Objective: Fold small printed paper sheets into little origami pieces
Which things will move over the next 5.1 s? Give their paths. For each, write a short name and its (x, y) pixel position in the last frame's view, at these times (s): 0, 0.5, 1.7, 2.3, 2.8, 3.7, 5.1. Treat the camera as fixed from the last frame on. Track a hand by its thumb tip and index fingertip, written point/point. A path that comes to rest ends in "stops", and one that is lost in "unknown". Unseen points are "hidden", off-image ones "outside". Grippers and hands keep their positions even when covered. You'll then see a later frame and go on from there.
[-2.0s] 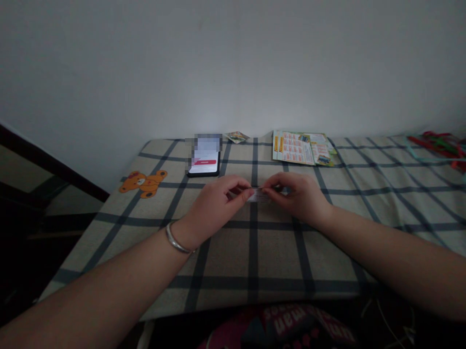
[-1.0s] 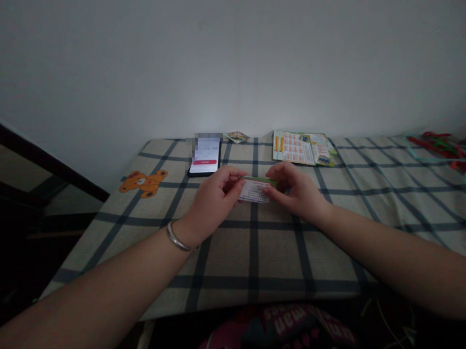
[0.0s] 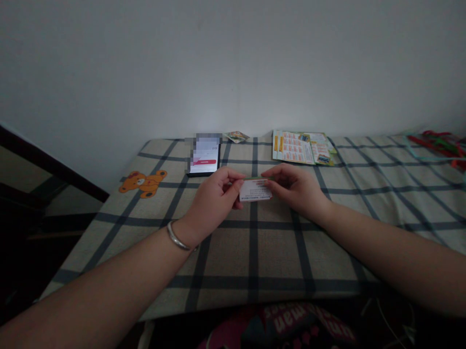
left hand: (244, 182)/(244, 181) (243, 189)/(245, 188) (245, 197)/(249, 201) (234, 210)/(254, 203) (231, 215)/(249, 206) (233, 222)/(248, 219) (244, 221)/(255, 211)
right hand: (263, 185)/(262, 178) (265, 186)/(263, 183) (263, 186)/(260, 185) (264, 185)/(261, 186) (261, 211)/(252, 210) (262, 212)/(251, 213) (266, 198)/(260, 200)

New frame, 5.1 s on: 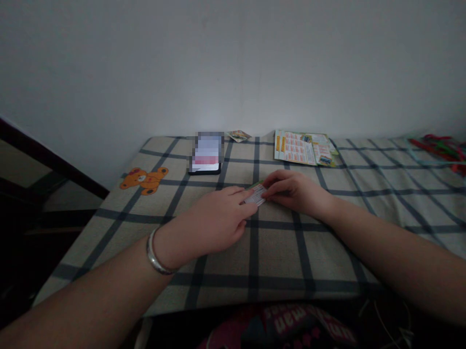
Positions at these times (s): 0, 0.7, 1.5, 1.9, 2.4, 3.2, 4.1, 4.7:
left hand: (246, 220)/(257, 210) (247, 215)/(262, 203) (245, 214)/(261, 204) (246, 214)/(260, 205) (244, 218)/(261, 206) (240, 228)/(256, 216) (238, 224)/(257, 211) (237, 223)/(258, 210)
right hand: (268, 198)/(262, 199) (268, 194)/(266, 191) (269, 194)/(265, 195) (269, 193)/(262, 193) (269, 193)/(262, 193) (268, 210)/(258, 208) (267, 210)/(259, 209) (277, 201)/(268, 200)

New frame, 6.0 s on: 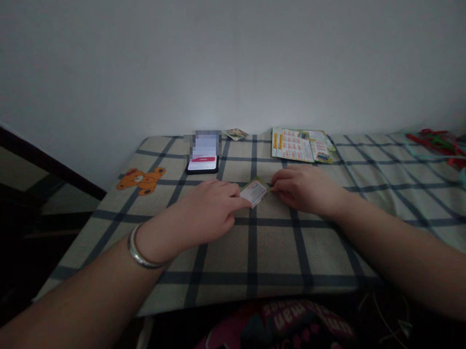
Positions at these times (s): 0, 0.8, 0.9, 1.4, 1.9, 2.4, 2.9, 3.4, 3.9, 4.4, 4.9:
left hand: (233, 211)/(250, 208) (238, 199)/(243, 188) (239, 198)/(242, 190) (241, 194)/(244, 191) (245, 191)/(250, 186) (247, 194)/(249, 186) (243, 190)/(241, 188) (233, 182)/(238, 181) (233, 189)/(237, 189) (238, 193)/(241, 194) (242, 201)/(247, 200)
right hand: (279, 191)/(275, 193) (265, 196)/(256, 176) (265, 196)/(256, 175) (271, 184)/(259, 175) (274, 179)/(264, 179) (270, 188)/(266, 186) (270, 193)/(267, 192) (272, 196)/(264, 197) (271, 203)/(260, 198) (269, 208)/(259, 208) (272, 205)/(264, 207)

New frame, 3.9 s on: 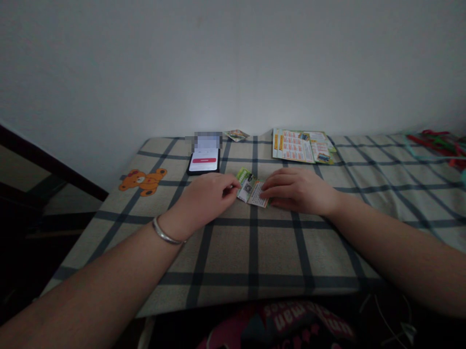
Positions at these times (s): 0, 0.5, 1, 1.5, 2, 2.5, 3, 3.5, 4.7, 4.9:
left hand: (234, 190)/(238, 190) (240, 194)/(243, 195) (243, 202)/(248, 201) (247, 209)/(254, 207) (249, 214)/(259, 208) (250, 213)/(259, 204) (251, 214)/(262, 204) (251, 216)/(261, 203) (249, 212)/(259, 197) (250, 212)/(259, 197)
right hand: (272, 204)/(261, 199) (270, 209)/(260, 209) (273, 206)/(265, 208) (269, 196)/(267, 196) (266, 186)/(271, 189) (262, 187)/(268, 188) (264, 186)/(268, 185) (271, 193)/(265, 192) stops

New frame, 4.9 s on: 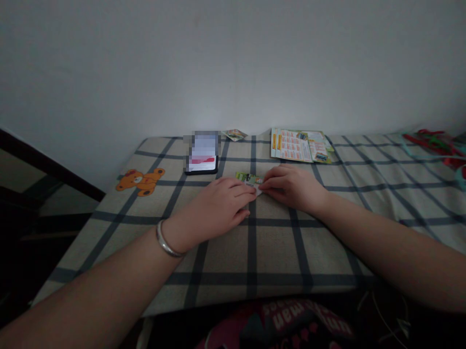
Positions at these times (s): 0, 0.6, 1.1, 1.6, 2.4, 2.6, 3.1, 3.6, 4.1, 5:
left hand: (248, 211)/(258, 197) (249, 208)/(255, 199) (248, 206)/(254, 200) (244, 209)/(253, 202) (243, 208)/(255, 201) (243, 208)/(255, 202) (241, 208)/(253, 202) (240, 206)/(253, 202) (243, 204)/(251, 200) (249, 196)/(247, 197)
right hand: (266, 191)/(261, 191) (265, 198)/(258, 197) (264, 199)/(258, 199) (269, 197)/(259, 198) (276, 192)/(267, 194) (278, 192)/(268, 194) (285, 189)/(275, 191) (278, 190)/(276, 188) (272, 187)/(269, 186) (261, 202)/(262, 196)

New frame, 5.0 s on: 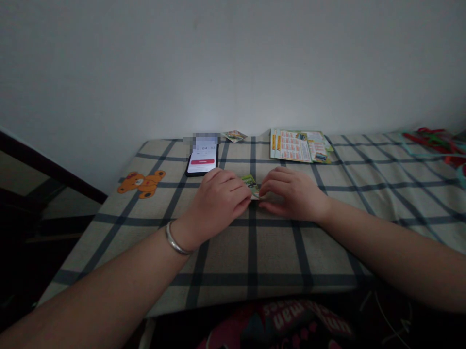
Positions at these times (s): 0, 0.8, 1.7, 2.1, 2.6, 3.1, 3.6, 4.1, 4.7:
left hand: (249, 198)/(247, 199) (245, 194)/(245, 191) (237, 185)/(238, 171) (237, 186)/(242, 169) (247, 203)/(255, 202) (243, 204)/(252, 198) (243, 204)/(252, 197) (245, 211)/(257, 205) (246, 208)/(257, 208)
right hand: (261, 204)/(261, 197) (267, 192)/(261, 192) (269, 180)/(270, 180) (266, 182)/(265, 178) (266, 184)/(262, 179) (274, 186)/(265, 184) (271, 195)/(265, 194) (271, 198)/(267, 199) (263, 190)/(263, 191)

